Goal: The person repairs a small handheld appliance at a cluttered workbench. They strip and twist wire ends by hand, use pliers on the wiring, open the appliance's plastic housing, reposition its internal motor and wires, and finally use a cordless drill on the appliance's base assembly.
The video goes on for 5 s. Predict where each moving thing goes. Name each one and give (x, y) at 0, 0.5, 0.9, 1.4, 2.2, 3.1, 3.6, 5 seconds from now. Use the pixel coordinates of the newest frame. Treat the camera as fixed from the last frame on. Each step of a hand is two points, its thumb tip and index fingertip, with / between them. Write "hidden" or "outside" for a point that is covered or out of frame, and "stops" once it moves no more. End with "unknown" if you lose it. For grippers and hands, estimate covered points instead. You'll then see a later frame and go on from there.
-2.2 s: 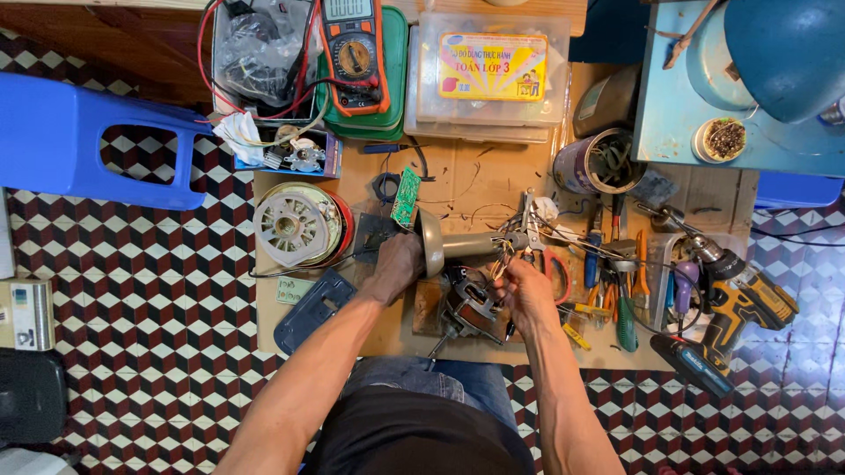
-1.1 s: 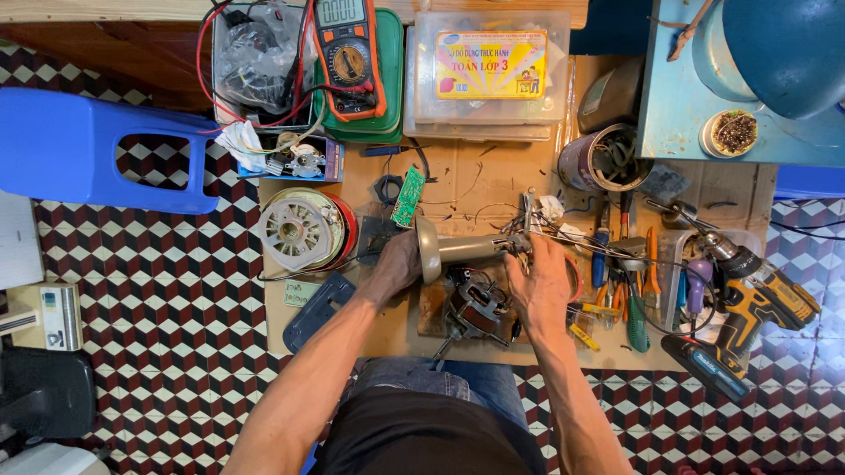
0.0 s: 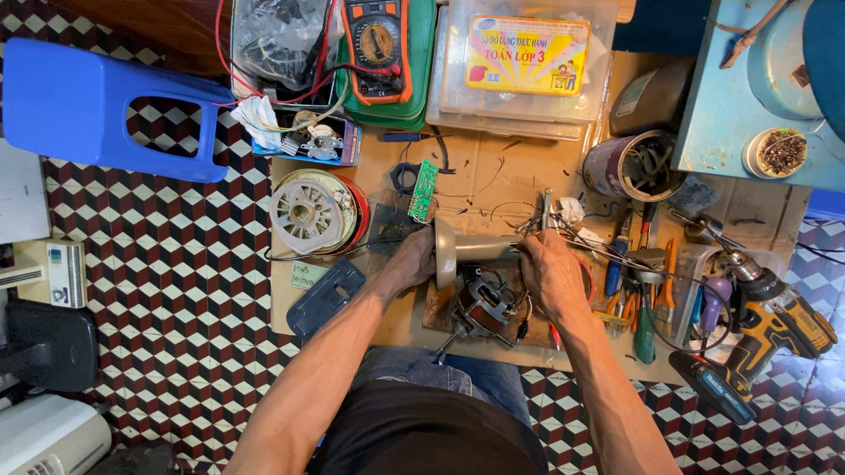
grey plastic fan base housing: (465, 249) (469, 248) (468, 249) (470, 248) (468, 247) (470, 228) (471, 231) (475, 223)
left hand: (448, 257)/(449, 238) (445, 254)/(452, 243) (444, 255)/(448, 246) (439, 258)/(437, 251) (432, 245)/(429, 245) (436, 240)/(441, 229) (456, 240)/(457, 247) (453, 234)/(455, 235)
right hand: (523, 256)/(524, 248) (534, 250)/(536, 248) (526, 254)/(525, 245) (522, 254)/(520, 246) (543, 259)/(523, 243) (537, 224)/(545, 213) (539, 229)/(534, 233) (533, 218)/(540, 217)

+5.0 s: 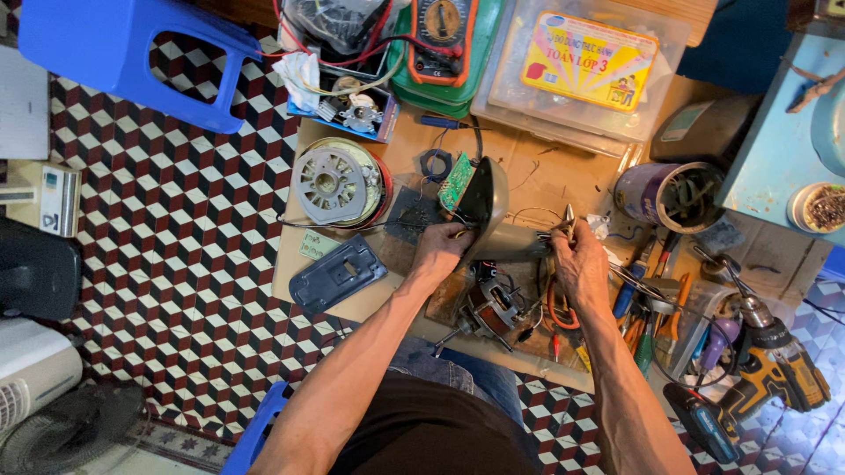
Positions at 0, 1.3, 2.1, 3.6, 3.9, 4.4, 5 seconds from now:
grey plastic fan base housing: (496, 227) (512, 211) (515, 221) (493, 225) (485, 226) (475, 230) (472, 228)
left hand: (472, 233)/(473, 235) (495, 221)/(490, 231) (481, 235)/(484, 235) (473, 217)/(475, 216) (462, 220)/(466, 220) (449, 224)/(448, 227) (444, 226)/(448, 230)
right hand: (557, 232)/(563, 233) (559, 233)/(562, 239) (560, 229)/(569, 228) (551, 270)/(558, 267) (568, 283)/(577, 281) (553, 297)/(570, 295) (547, 212)/(539, 211)

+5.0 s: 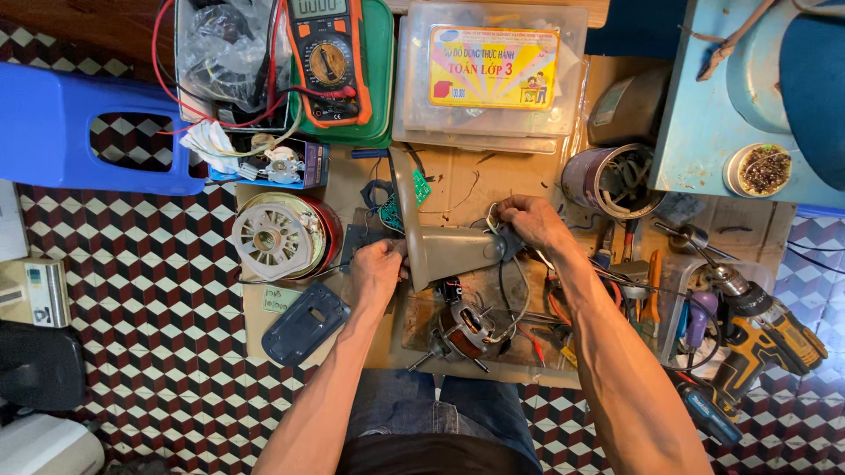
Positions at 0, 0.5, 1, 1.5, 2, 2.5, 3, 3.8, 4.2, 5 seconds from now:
grey plastic fan base housing: (430, 243) (438, 240) (440, 236) (432, 236) (437, 248) (432, 251) (412, 254) (421, 276) (422, 273) (427, 268)
left hand: (401, 247)/(407, 250) (390, 236)/(394, 247) (385, 234)/(393, 244) (480, 237)/(478, 222) (484, 223)/(502, 205) (487, 226)/(478, 222) (485, 280)/(488, 232) (472, 273)/(492, 243) (473, 269)/(491, 242) (476, 268)/(492, 248)
right hand: (501, 211)/(494, 211) (504, 215)/(504, 221) (503, 205)/(509, 194) (534, 258)/(540, 253) (514, 263)/(521, 261) (513, 267)/(513, 267) (521, 265)/(521, 267) (498, 255)/(511, 258) (509, 285)/(512, 278) (507, 280)/(505, 272)

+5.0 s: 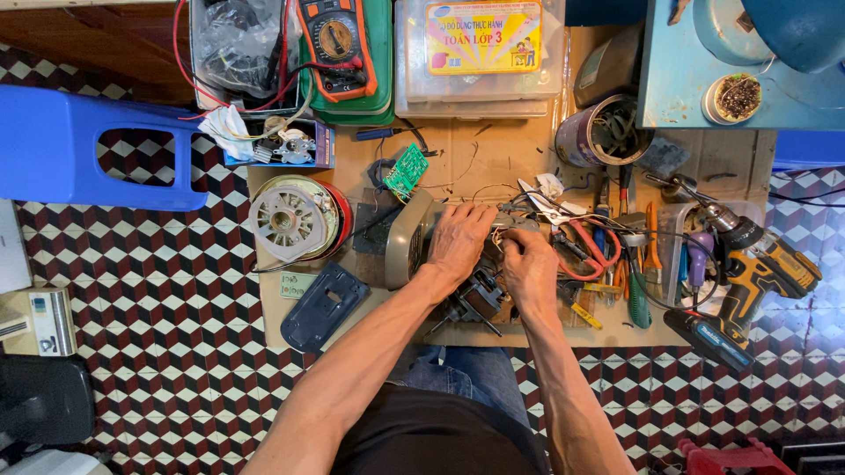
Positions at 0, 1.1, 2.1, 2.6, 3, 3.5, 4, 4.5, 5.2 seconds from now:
grey plastic fan base housing: (433, 237) (433, 234) (433, 232) (436, 228) (432, 228) (427, 205) (428, 205) (427, 218) (423, 229)
left hand: (479, 232)/(493, 211) (482, 233)/(502, 200) (480, 230)/(494, 199) (477, 225)/(485, 207) (478, 228)/(489, 205) (474, 216)/(490, 191) (484, 221)/(495, 196) (490, 226)/(487, 196) (483, 231)/(482, 202)
right hand: (510, 239)/(507, 233) (500, 232)/(506, 221) (502, 236)/(504, 221) (499, 226)/(503, 214) (498, 226)/(497, 220) (503, 213)/(501, 192) (500, 233)/(502, 223) (557, 234)/(558, 214) (515, 231)/(516, 226)

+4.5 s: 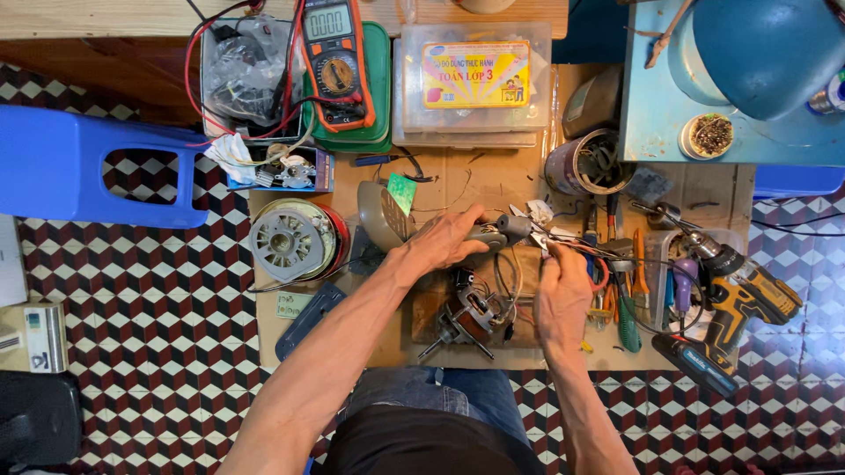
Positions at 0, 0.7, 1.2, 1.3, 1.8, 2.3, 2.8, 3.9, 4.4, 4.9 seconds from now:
grey plastic fan base housing: (420, 243) (416, 253) (418, 257) (416, 256) (414, 261) (415, 266) (414, 260) (418, 259) stops
left hand: (481, 251)/(478, 222) (474, 256)/(473, 228) (474, 260)/(475, 232) (474, 262)/(476, 233) (475, 263)/(474, 236) (477, 266)/(477, 240) (473, 267)/(474, 244) (471, 263)/(479, 244) (474, 265)/(481, 245) (476, 257)/(476, 239)
right hand: (545, 260)/(546, 241) (506, 255)/(507, 250) (526, 262)/(522, 260) (525, 265)/(522, 262) (518, 266)/(515, 263) (516, 267)/(514, 267) (519, 273)/(515, 270) (506, 282)/(497, 289) (494, 291)/(490, 288) (484, 353)/(468, 359)

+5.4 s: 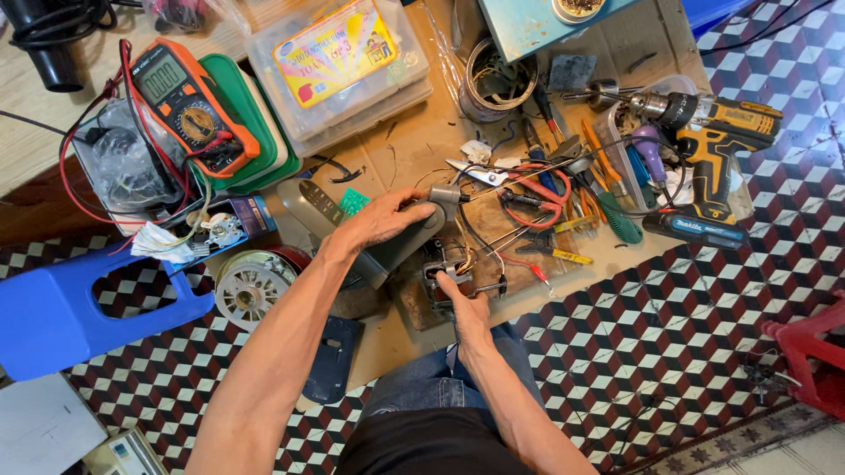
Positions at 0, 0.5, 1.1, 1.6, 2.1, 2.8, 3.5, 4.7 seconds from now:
grey plastic fan base housing: (375, 240) (369, 231) (365, 216) (365, 216) (365, 216) (365, 216) (369, 208) (396, 290)
electric fan motor with shaft: (452, 280) (488, 274) (506, 234) (506, 218) (524, 215) (524, 197) (559, 180) (590, 134)
left hand: (430, 210)/(425, 200) (431, 198)/(414, 169) (492, 218)/(503, 214) (504, 215)/(510, 205) (500, 209)/(510, 205) (480, 226)/(477, 220) (439, 224)/(427, 160) (471, 241)/(423, 199)
right hand: (441, 279)/(450, 279) (465, 284)/(511, 271) (503, 258)/(535, 190) (497, 240)/(511, 150) (571, 221)/(562, 213) (514, 200)/(531, 181) (558, 186)/(563, 166) (586, 101)/(570, 108)

